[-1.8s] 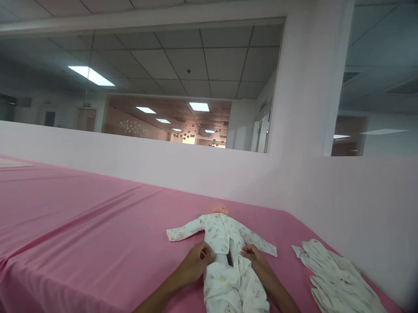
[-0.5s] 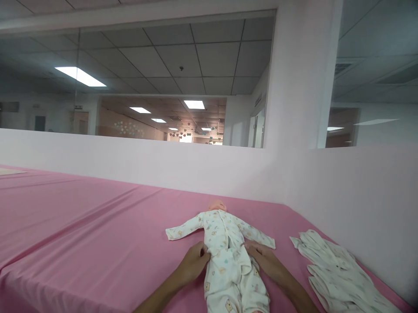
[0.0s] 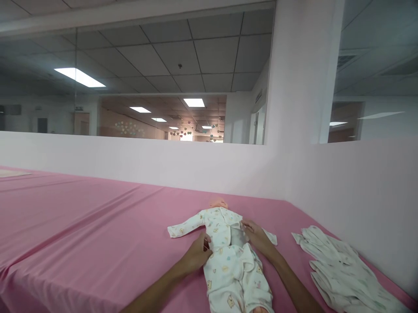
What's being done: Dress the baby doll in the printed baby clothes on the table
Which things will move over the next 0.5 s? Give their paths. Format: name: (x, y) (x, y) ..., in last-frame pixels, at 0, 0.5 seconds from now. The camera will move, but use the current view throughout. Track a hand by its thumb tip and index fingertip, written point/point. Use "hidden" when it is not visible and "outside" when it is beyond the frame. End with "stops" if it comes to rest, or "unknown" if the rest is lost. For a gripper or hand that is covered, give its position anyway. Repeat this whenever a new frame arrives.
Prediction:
left hand: (215, 250)/(211, 243) (202, 230)/(203, 229)

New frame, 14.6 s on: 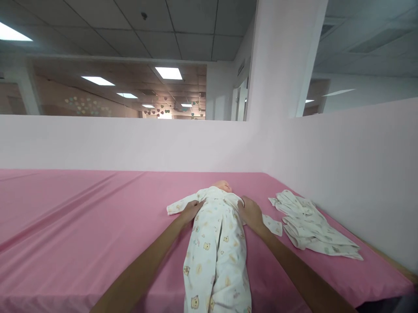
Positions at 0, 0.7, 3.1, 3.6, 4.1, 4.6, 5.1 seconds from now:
printed baby shirt: (218, 197) (219, 207) (215, 199) stops
printed baby pants: (216, 256) (216, 266) (216, 259) stops
left hand: (206, 200)/(202, 208) (191, 217)/(193, 220) (201, 194)/(203, 199) unknown
right hand: (241, 200)/(238, 203) (242, 220)/(245, 229) (231, 198)/(228, 201) (230, 197)/(226, 200) (227, 211)/(225, 211) (226, 211)/(223, 208) (226, 211)/(223, 207)

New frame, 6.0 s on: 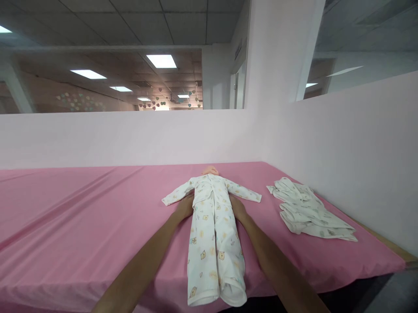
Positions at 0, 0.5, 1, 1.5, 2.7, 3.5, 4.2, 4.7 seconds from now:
printed baby pants: (215, 246) (215, 246) (215, 246) (215, 246) (214, 247) (221, 234) stops

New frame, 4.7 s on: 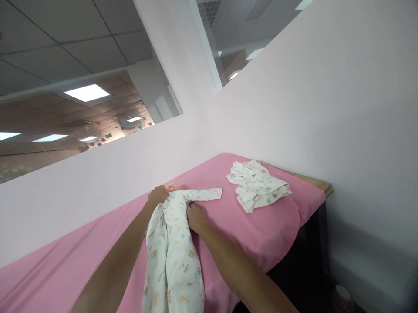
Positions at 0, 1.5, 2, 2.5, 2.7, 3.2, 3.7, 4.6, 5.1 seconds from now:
left hand: (167, 195)/(166, 195) (167, 200)/(159, 202) unknown

